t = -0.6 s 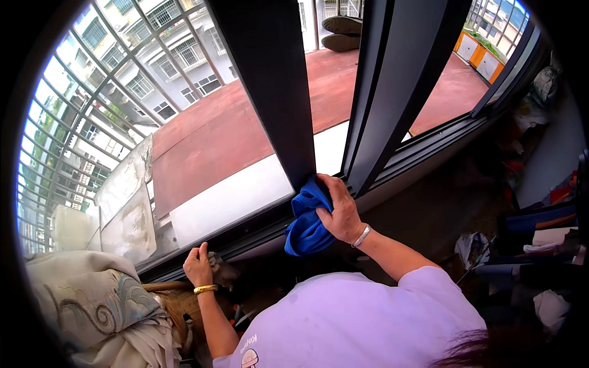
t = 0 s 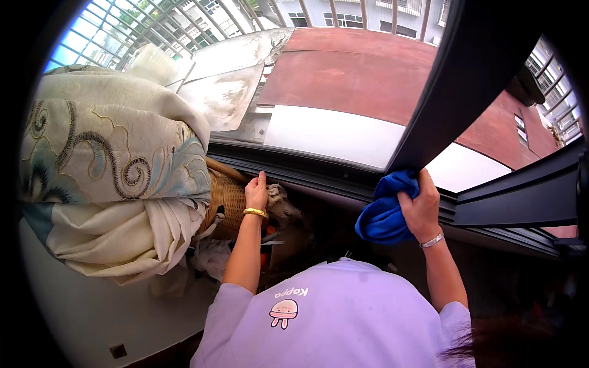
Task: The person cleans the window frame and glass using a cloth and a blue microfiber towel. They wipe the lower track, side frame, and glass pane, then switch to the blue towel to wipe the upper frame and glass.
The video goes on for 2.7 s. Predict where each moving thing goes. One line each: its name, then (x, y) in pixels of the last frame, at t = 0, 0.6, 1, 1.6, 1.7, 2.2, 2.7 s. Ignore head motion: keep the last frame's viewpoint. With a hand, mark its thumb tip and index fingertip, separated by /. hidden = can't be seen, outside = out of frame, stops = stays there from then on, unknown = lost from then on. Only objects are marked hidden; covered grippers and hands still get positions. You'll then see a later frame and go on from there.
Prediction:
blue microfiber towel: (385, 212) (293, 190) (267, 195) (313, 226) (350, 227) (387, 215) (389, 214)
dark-framed sliding window: (465, 74) (233, 77) (176, 86) (168, 91) (168, 91) (161, 85) (139, 87)
grey-beige cleaning cloth: (280, 203) (272, 193) (272, 197) (272, 202) (278, 205) (252, 177) (243, 176)
left hand: (260, 171)/(266, 184) (263, 170)/(267, 179) (262, 170)/(267, 169) (261, 170)/(266, 179) (263, 174)/(267, 184) (240, 137)/(235, 152) (221, 137)/(221, 153)
right hand: (405, 190)/(413, 163) (295, 167)/(302, 133) (251, 155)/(254, 128) (307, 207)/(294, 184) (351, 212)/(341, 190) (396, 204)/(392, 182) (400, 206)/(400, 184)

